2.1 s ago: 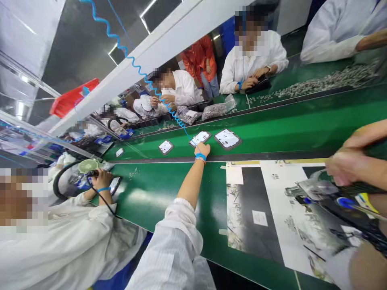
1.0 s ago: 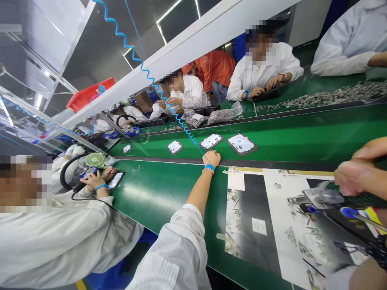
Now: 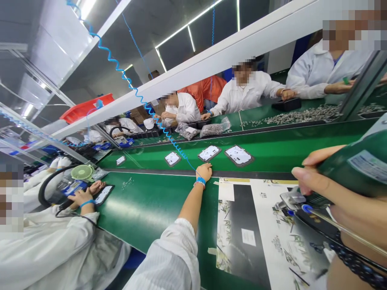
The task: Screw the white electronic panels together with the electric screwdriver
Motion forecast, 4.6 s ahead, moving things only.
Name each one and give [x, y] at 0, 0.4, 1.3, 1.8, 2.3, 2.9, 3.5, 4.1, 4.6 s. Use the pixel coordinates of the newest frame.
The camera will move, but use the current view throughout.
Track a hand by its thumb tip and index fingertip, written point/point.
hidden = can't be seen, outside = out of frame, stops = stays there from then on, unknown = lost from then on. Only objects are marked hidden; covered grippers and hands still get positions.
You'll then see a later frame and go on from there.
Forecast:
green electric screwdriver: [357, 169] [382, 160] outside [374, 161] [328, 161] [276, 151] [270, 152] [279, 158] [269, 166]
white panel with black frame: [239, 155] [239, 155] [239, 155] [256, 156] [230, 210] [226, 208] [225, 208] [230, 212] [237, 215]
left hand: [208, 168]/[212, 165] [209, 168]/[212, 166] [221, 155]/[221, 155] [243, 147]/[239, 145] [230, 190]/[231, 187] [233, 198]/[236, 190] [232, 197]/[236, 190] [235, 217]/[234, 190] [244, 216]/[239, 192]
right hand: [292, 169]/[309, 168] [302, 160]/[323, 165] [315, 165]/[336, 164] unknown

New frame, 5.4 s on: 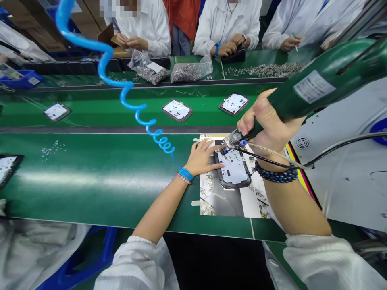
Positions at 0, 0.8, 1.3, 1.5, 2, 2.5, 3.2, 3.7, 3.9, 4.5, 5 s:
green electric screwdriver: [311, 87] [349, 122] [362, 72] [328, 84] [309, 86] outside [323, 75] outside [361, 73] [329, 86] [318, 91]
white panel with black frame: [233, 168] [227, 161] [224, 159] [225, 160] [224, 159] stops
left hand: [224, 167]/[218, 147] [219, 160]/[216, 143] [219, 161]/[216, 145] [219, 161]/[217, 145] [222, 168]/[217, 146] [221, 166]/[215, 144] [221, 166]/[216, 144] [221, 163]/[213, 139] [221, 163]/[213, 138] [222, 164]/[214, 139] [220, 163]/[214, 141]
right hand: [255, 100]/[258, 108] [279, 100]/[273, 112] [294, 80]/[290, 96] [275, 89]/[275, 102] [258, 103]/[260, 116] [334, 63]/[326, 78] [263, 92]/[263, 107] [383, 67]/[341, 87] [286, 85]/[282, 99] [265, 98]/[265, 106] [256, 104]/[257, 118]

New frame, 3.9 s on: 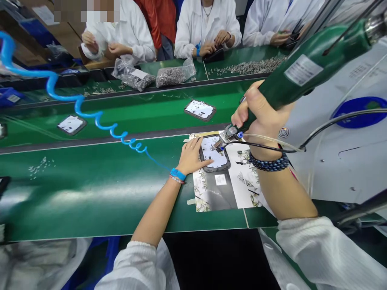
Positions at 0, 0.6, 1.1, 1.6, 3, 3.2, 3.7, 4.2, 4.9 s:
green electric screwdriver: [299, 72] [280, 84] [271, 89] hidden hidden [298, 76] [275, 84] [276, 83] [287, 83]
left hand: [213, 161]/[203, 137] [213, 162]/[204, 139] [212, 161]/[204, 141] [209, 155]/[203, 141] [211, 160]/[203, 140] [211, 160]/[204, 141] [211, 160]/[204, 141] [212, 160]/[204, 141] [208, 156]/[208, 156]
right hand: [245, 86]/[248, 97] [231, 98]/[236, 105] [224, 104]/[231, 116] unknown

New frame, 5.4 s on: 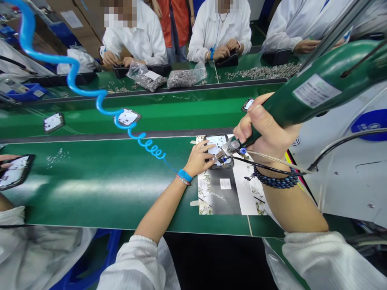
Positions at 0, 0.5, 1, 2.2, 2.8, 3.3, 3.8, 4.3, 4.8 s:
green electric screwdriver: [314, 91] [313, 89] [302, 88] [344, 75] [299, 83] [286, 84] [332, 93] [284, 90] [264, 99]
left hand: [214, 160]/[214, 160] [215, 159]/[216, 160] [215, 161]/[216, 156] [215, 160]/[214, 149] stops
right hand: [250, 107]/[253, 110] [252, 104]/[254, 110] [248, 102]/[251, 109] [290, 86]/[294, 91] [246, 98]/[252, 106] [237, 102]/[247, 117] [275, 95]/[267, 109] [238, 112]/[240, 116] [221, 119]/[234, 131]

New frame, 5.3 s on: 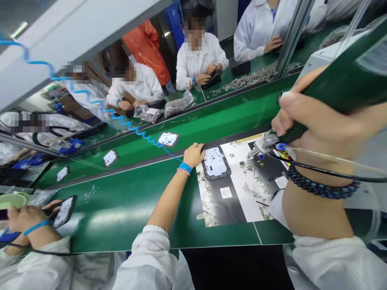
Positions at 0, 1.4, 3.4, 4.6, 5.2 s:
green electric screwdriver: hidden [334, 75] [260, 118] [222, 115] [221, 115]
white panel with black frame: [215, 163] [218, 122] stops
white panel with black frame: [168, 139] [178, 139] [230, 175] stops
left hand: [204, 151]/[203, 145] [169, 136]/[167, 137] [227, 176]/[219, 159] stops

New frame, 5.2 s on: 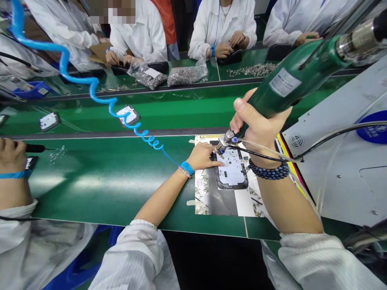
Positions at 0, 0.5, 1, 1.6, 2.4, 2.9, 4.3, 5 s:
green electric screwdriver: [284, 83] [266, 87] outside [293, 81] [279, 86] hidden [306, 76] [308, 74]
white panel with black frame: [231, 168] [230, 168] [219, 157] stops
left hand: [226, 166]/[219, 149] [226, 166]/[218, 152] [218, 155]/[214, 144] [218, 156]/[213, 148] [219, 161]/[213, 148] [216, 153]/[213, 144] [218, 155]/[219, 148] [218, 155]/[219, 148]
right hand: [234, 97]/[242, 110] [220, 106]/[232, 121] [309, 75]/[311, 85] [241, 95]/[246, 103] [229, 103]/[238, 116] unknown

